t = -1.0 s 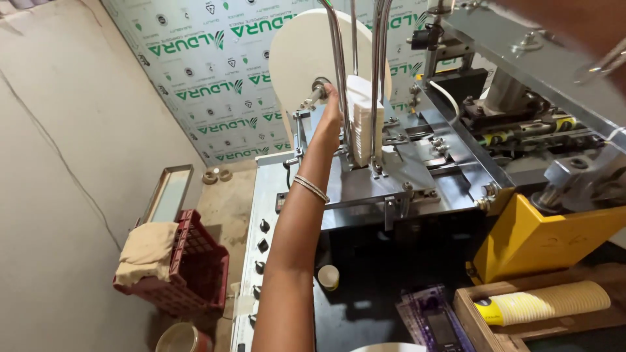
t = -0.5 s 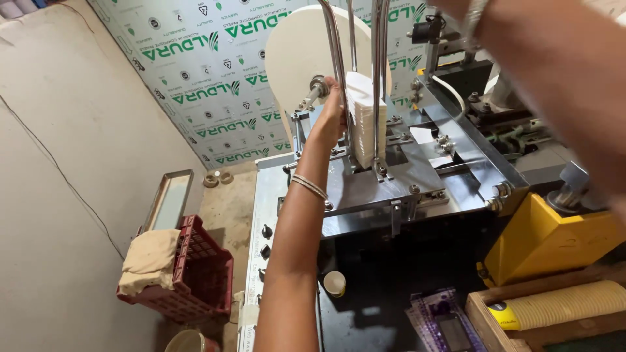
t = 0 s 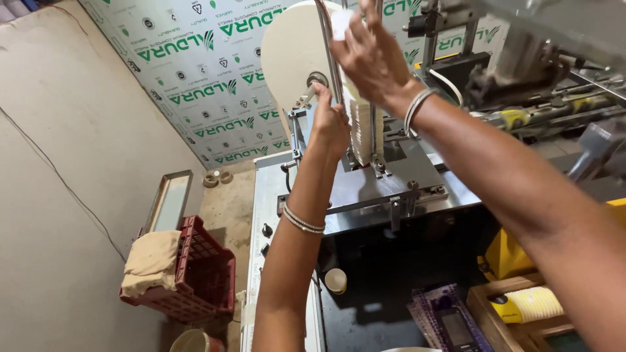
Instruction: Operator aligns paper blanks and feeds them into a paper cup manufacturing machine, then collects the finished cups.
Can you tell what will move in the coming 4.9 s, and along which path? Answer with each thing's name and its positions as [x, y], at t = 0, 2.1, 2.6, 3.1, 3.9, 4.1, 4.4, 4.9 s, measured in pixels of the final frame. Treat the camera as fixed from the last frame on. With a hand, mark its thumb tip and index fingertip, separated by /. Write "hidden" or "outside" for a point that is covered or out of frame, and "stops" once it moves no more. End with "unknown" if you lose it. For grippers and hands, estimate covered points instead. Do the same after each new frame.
stack of white paper blanks: [342, 27] [416, 49] [416, 49] hidden hidden hidden hidden hidden
stack of curved white paper blanks: [411, 350] [411, 350] [411, 350] [411, 350] [411, 350] [411, 350] [411, 350] outside
right hand: [350, 48]/[345, 39] outside unknown

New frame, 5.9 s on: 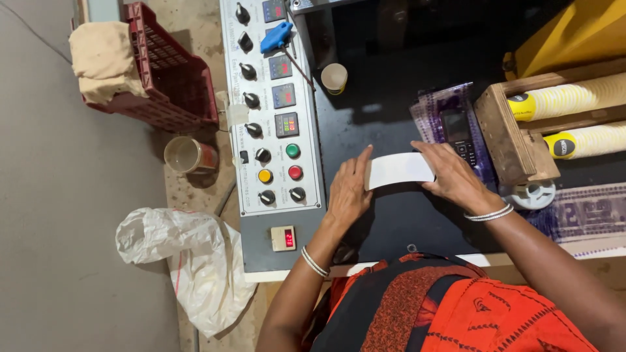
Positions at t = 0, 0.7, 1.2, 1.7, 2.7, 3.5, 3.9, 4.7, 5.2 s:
stack of curved white paper blanks: [399, 169] [404, 191] [426, 223] [426, 223] [410, 177] [420, 189] [420, 189] [402, 173] [401, 166]
thin bundle of white paper blanks: hidden hidden [442, 252] [427, 271] [407, 228] stops
left hand: [368, 193]/[367, 148] [375, 193]/[378, 163] [400, 252]/[407, 220] [401, 265]/[402, 249] [380, 176]/[382, 144] [405, 274]/[408, 251] [400, 247]/[401, 246] [377, 180]/[383, 150] [403, 272]/[408, 244]
right hand: [424, 184]/[416, 141] [414, 192]/[417, 156] [440, 245]/[443, 208] [439, 255]/[435, 238] [416, 169]/[418, 138] [441, 268]/[437, 243] [437, 248]/[440, 248] [413, 180]/[416, 146] [438, 263]/[437, 230]

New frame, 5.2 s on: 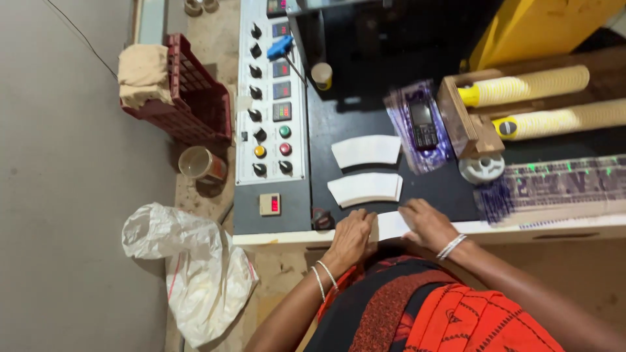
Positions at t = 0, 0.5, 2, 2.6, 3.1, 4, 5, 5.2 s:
left hand: [370, 241]/[373, 214] [370, 232]/[371, 232] [366, 212]/[374, 184] [375, 238]/[377, 233] [354, 199]/[347, 167] [343, 167]/[352, 143] [361, 219]/[365, 214] [350, 203]/[347, 175]
right hand: [404, 238]/[401, 207] [402, 234]/[403, 228] [398, 214]/[400, 177] [409, 234]/[411, 227] [372, 199]/[371, 165] [379, 170]/[382, 140] [396, 220]/[398, 214] [374, 196]/[378, 174]

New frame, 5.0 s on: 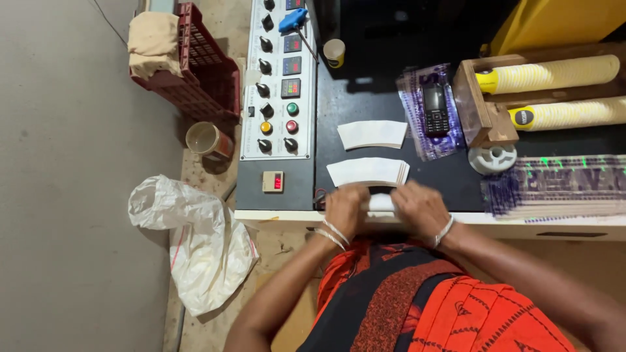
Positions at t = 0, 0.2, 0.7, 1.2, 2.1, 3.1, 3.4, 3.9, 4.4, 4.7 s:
stack of curved white paper blanks: [373, 135] [373, 135] [366, 133] [374, 129] [371, 128] [361, 137] [363, 140] [367, 133] [401, 167] [408, 206]
thin bundle of white paper blanks: [368, 172] [361, 166] [355, 165] stops
left hand: [361, 203]/[365, 198] [350, 185]/[350, 157] [351, 153]/[350, 113] [347, 145]/[356, 120] [374, 219]/[376, 208] [344, 148]/[338, 128] [348, 145]/[343, 128] [350, 138]/[347, 127] [370, 170]/[379, 150] [386, 223]/[392, 193]
right hand: [396, 205]/[399, 200] [376, 180]/[382, 157] [375, 154]/[381, 118] [385, 150]/[389, 118] [405, 223]/[408, 211] [380, 150]/[382, 119] [382, 155]/[383, 127] [389, 143]/[391, 130] [419, 182]/[420, 145] [417, 218]/[418, 189]

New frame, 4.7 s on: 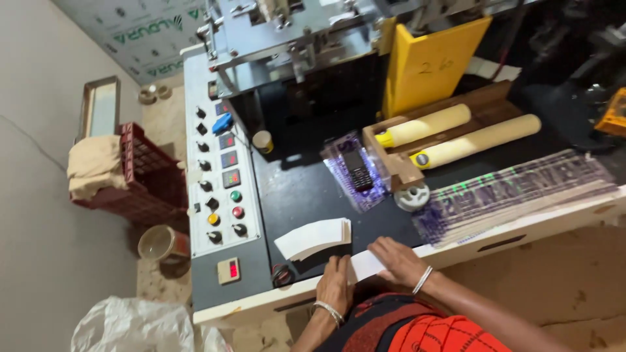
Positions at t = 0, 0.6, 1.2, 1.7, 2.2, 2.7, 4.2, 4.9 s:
stack of curved white paper blanks: [366, 265] [360, 271] [349, 264] [317, 236] [323, 250] [318, 239] [340, 244] [342, 232]
left hand: [352, 288]/[349, 256] [347, 291]/[340, 259] [332, 267]/[335, 263] [311, 255]/[299, 229] [317, 276]/[310, 241] [328, 261]/[302, 214] [346, 260]/[327, 226] [334, 252]/[315, 245]
right hand: [379, 275]/[371, 247] [374, 281]/[369, 259] [363, 261]/[364, 259] [329, 250]/[326, 223] [342, 269]/[332, 233] [333, 254]/[317, 218] [351, 254]/[334, 224] [353, 240]/[354, 205]

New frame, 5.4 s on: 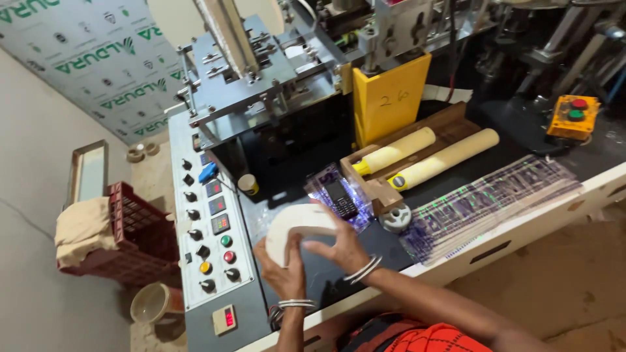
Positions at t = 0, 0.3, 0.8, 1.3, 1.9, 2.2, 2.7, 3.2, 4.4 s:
stack of curved white paper blanks: [296, 223] [265, 212] [303, 262] [307, 217] [339, 250] [337, 260] [352, 262] [292, 212] outside
left hand: [294, 238]/[271, 240] [268, 229]/[249, 239] [271, 279]/[276, 251] [295, 233]/[282, 217] [325, 278]/[319, 231] [342, 280]/[324, 246] [334, 258]/[333, 247] [294, 212]/[303, 213] [212, 156]/[222, 147]
right hand: [307, 244]/[312, 204] [280, 298]/[290, 231] [331, 266]/[312, 235] [311, 227]/[319, 199] [345, 265]/[339, 236] [343, 268]/[337, 241] [352, 264]/[346, 249] [314, 249]/[299, 218] outside

